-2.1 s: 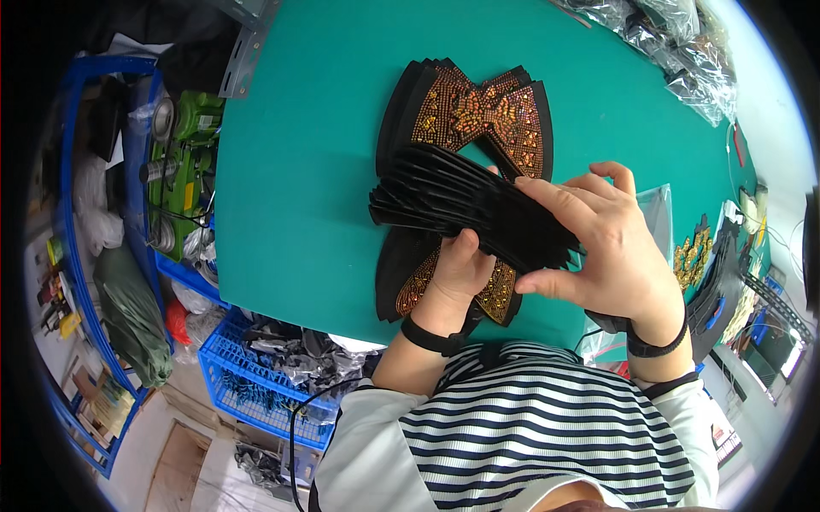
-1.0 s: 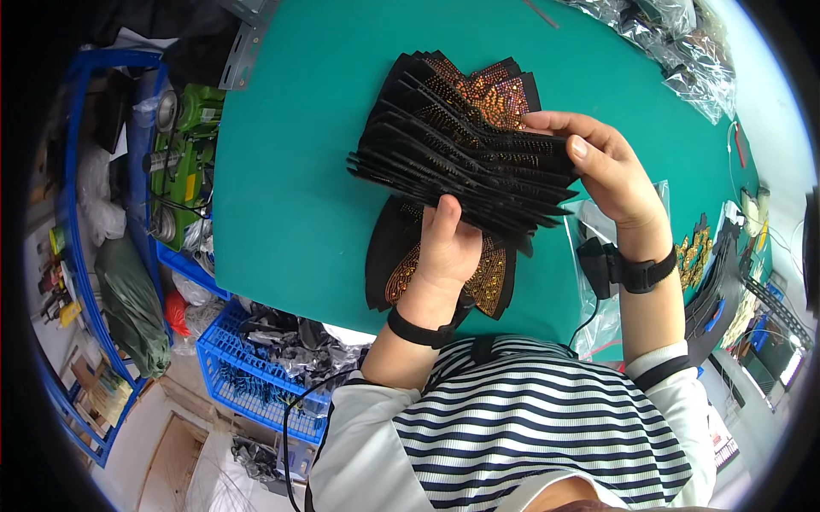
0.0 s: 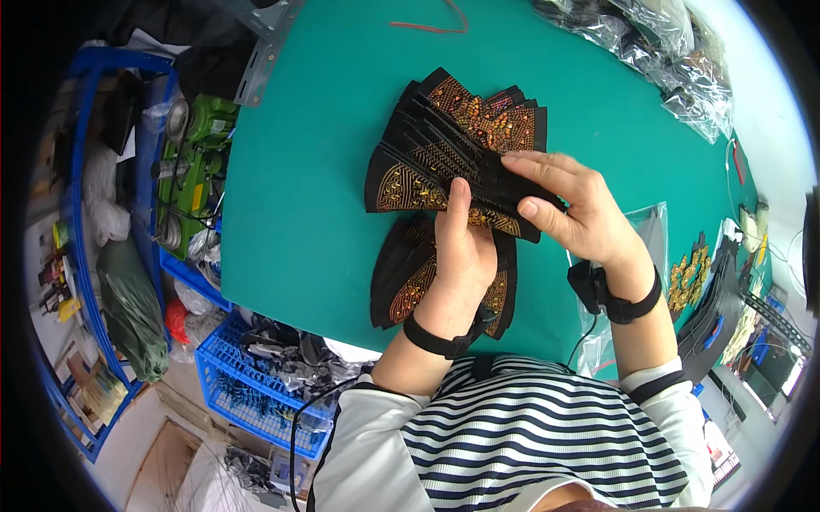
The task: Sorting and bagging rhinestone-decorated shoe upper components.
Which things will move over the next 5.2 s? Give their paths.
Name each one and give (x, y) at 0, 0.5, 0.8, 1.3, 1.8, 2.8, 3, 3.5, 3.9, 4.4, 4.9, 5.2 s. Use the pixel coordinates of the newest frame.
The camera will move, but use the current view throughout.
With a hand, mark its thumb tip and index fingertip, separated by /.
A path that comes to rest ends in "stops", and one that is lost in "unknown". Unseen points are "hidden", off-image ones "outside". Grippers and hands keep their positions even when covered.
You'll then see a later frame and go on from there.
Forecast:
thick stack of rhinestone shoe uppers: (459, 173) (460, 263) (482, 328) (561, 433) (613, 467) (669, 442) (675, 432) (678, 413) (679, 416) stops
left hand: (454, 180)/(481, 158) (448, 284)/(472, 206) (455, 361)/(511, 244) (516, 462)/(587, 336) (588, 499)/(636, 398) (656, 471)/(674, 395) (661, 457)/(672, 390) (656, 438)/(664, 375) (660, 448)/(668, 386) (656, 430)/(674, 392) (661, 439)/(671, 387) (661, 435)/(669, 377)
right hand: (522, 210)/(515, 163) (562, 322)/(534, 247) (609, 424)/(578, 323) (614, 486)/(638, 418) (637, 474)/(676, 449) (659, 453)/(671, 447) (653, 457)/(674, 441) (664, 448)/(679, 424) (690, 420)/(694, 411) (652, 461)/(690, 434) (673, 427)/(689, 425) (647, 460)/(685, 432)

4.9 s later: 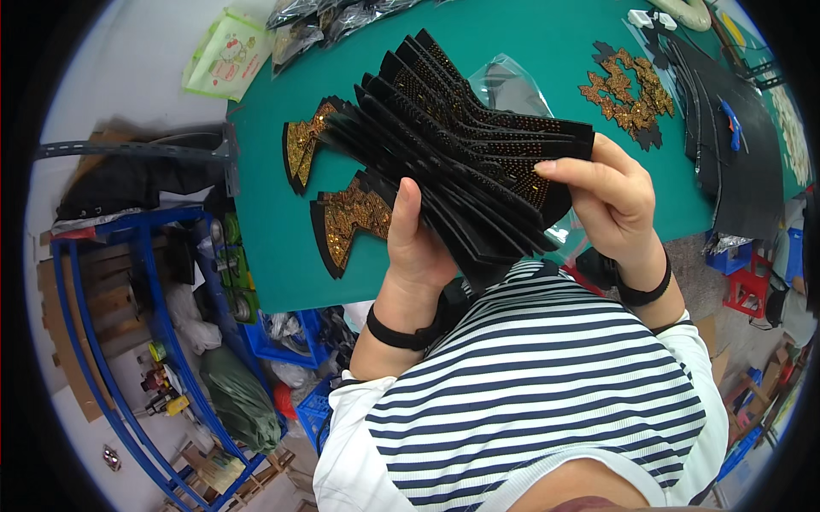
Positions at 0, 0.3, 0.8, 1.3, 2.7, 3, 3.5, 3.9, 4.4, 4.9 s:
thick stack of rhinestone shoe uppers: (461, 156) (455, 155) (460, 155) (461, 153) (412, 49) (457, 42) (459, 68) (455, 109) (513, 185) (531, 215)
thin stack of rhinestone shoe uppers: hidden hidden hidden hidden (320, 191) (317, 153) (321, 146) stops
left hand: (397, 178)/(459, 141) (395, 175)/(450, 138) (385, 174)/(455, 134) (392, 177)/(456, 140) (299, 194)/(330, 169) (289, 140)/(317, 135) (299, 124)/(316, 127) (475, 167)/(460, 119) (466, 198)/(539, 161) (495, 192)/(569, 187)
right hand: (574, 188)/(549, 152) (548, 255)/(535, 159) (568, 181)/(543, 149) (544, 222)/(539, 169) (472, 63)/(462, 44) (528, 61)/(511, 41) (531, 86)/(520, 60) (544, 169)/(538, 127) (662, 279)/(597, 185) (609, 300)/(586, 218)

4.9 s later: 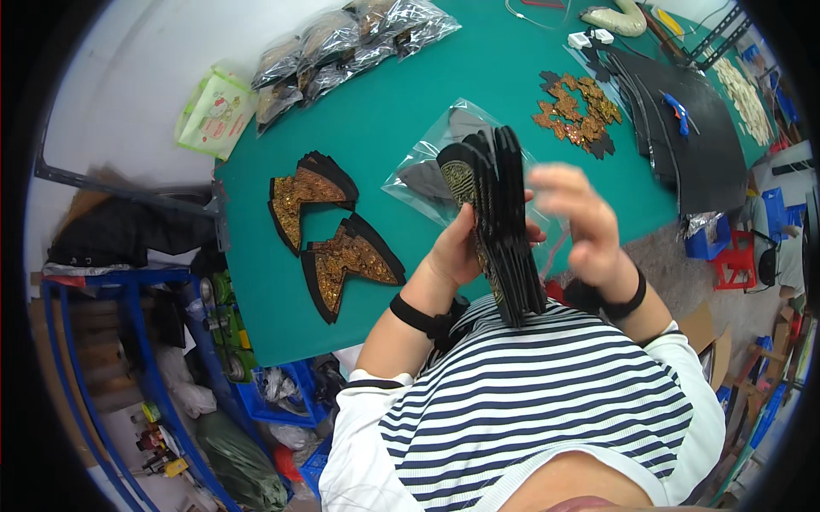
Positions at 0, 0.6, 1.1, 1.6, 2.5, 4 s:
thick stack of rhinestone shoe uppers: (497, 220) (539, 236) (511, 194) (538, 168) (543, 172) (575, 164)
left hand: (462, 203)/(526, 193) (517, 215)/(561, 217) (477, 170)/(541, 160) (469, 159)/(530, 142) (498, 168)/(537, 145) (503, 155)/(544, 129)
right hand: (574, 261)/(538, 202) (539, 184)/(529, 160) (620, 228)/(609, 132) (571, 287)/(572, 215) (585, 282)/(575, 224) (635, 214)/(636, 182)

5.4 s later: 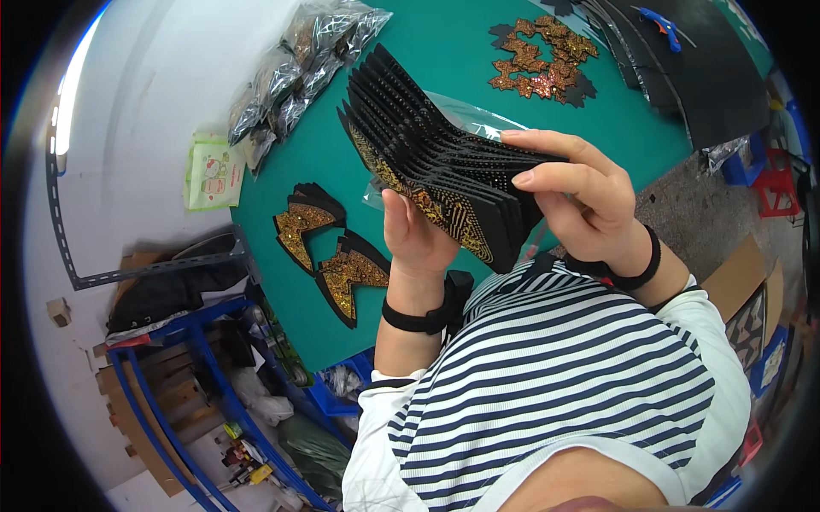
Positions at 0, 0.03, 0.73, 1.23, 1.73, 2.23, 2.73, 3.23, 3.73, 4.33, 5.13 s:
thick stack of rhinestone shoe uppers: (438, 164) (438, 164) (447, 151) (517, 167) (548, 181) (631, 231) (578, 258) (574, 255) (573, 251) (558, 244) (555, 204)
clear plastic bag with dark pieces: (461, 134) (461, 134) (461, 134) (461, 134) (461, 134) (475, 177) (474, 180) (474, 178) (474, 175) (463, 173) (450, 170)
left hand: (367, 189)/(433, 128) (367, 189)/(432, 127) (389, 185)/(443, 134) (543, 207)/(534, 170) (570, 232)/(558, 172) (517, 225)/(511, 210) (518, 207)/(510, 202) (520, 203)/(512, 199) (517, 197)/(512, 198) (515, 196)/(510, 195) (517, 197)/(478, 172)
right hand: (531, 206)/(524, 178) (530, 209)/(524, 177) (538, 191)/(534, 162) (561, 184)/(530, 157) (557, 207)/(549, 176) (637, 246)/(634, 217) (594, 256)/(584, 238) (580, 252)/(577, 240) (580, 248)/(579, 231) (561, 235)/(554, 220) (567, 192)/(552, 178)

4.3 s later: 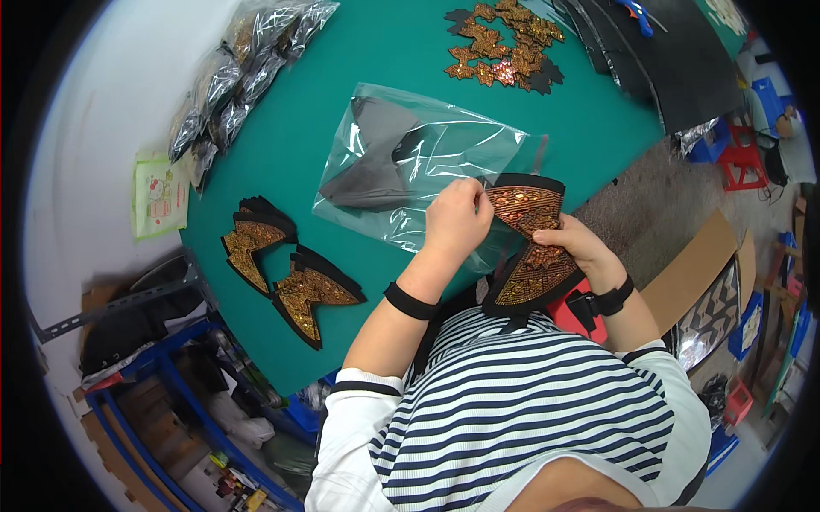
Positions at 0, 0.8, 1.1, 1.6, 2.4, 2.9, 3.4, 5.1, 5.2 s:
thick stack of rhinestone shoe uppers: (532, 243) (528, 201) (523, 178) (500, 171) (488, 175) (464, 162) (471, 171) (425, 166) (430, 154)
clear plastic bag with dark pieces: (423, 173) (391, 181) (389, 176) (380, 188) (392, 163) (402, 160) (398, 187) (377, 177) (389, 169)
left hand: (483, 195)/(477, 194) (483, 195)/(440, 172) (448, 236)/(438, 230) (457, 241)/(449, 242) (496, 119)/(482, 105) (558, 146)/(555, 140) (468, 239)/(461, 247) (511, 147)/(488, 123) (503, 123)/(491, 100)
right hand: (536, 233)/(526, 217) (541, 188)/(522, 172) (536, 168)/(520, 155) (507, 158)/(499, 155) (479, 185)/(482, 161) (489, 171)/(479, 165) (483, 153)/(473, 151) (486, 153)/(465, 144) (467, 153)/(451, 157)

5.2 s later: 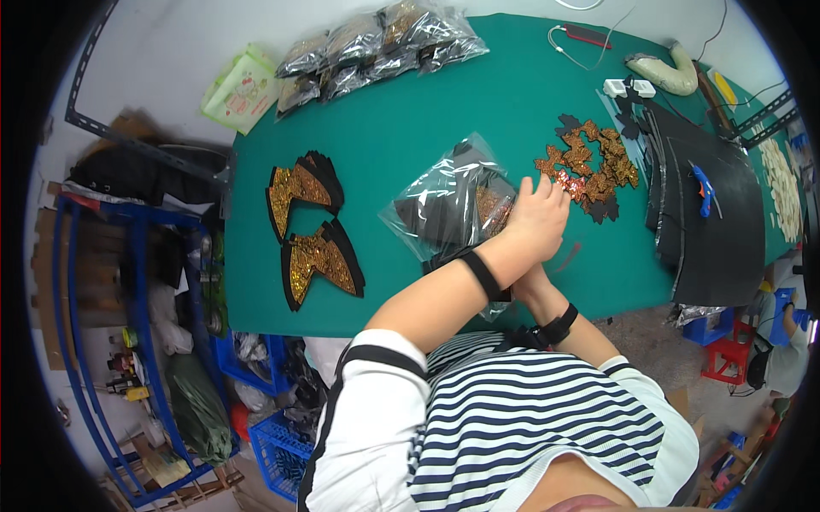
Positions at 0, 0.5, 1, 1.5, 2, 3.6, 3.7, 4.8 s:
thick stack of rhinestone shoe uppers: (487, 218) (486, 229) (477, 214) (464, 202) stops
clear plastic bag with dark pieces: (466, 215) (477, 213) (477, 223) (485, 218) (483, 222) (475, 238) (473, 240) (472, 255)
left hand: (555, 228)/(556, 206) (567, 268)/(571, 255) (474, 285)/(466, 288) (488, 301)/(481, 304) (472, 305)/(463, 310) (440, 212)/(439, 221) (438, 212)/(436, 216) (423, 321)/(417, 307)
right hand: (514, 234)/(500, 229) (498, 238)/(489, 227) (491, 207)/(491, 202) (474, 192)/(474, 192) (470, 191)/(472, 199) (510, 225)/(515, 227) (507, 227)/(508, 230) (542, 309)/(542, 303)

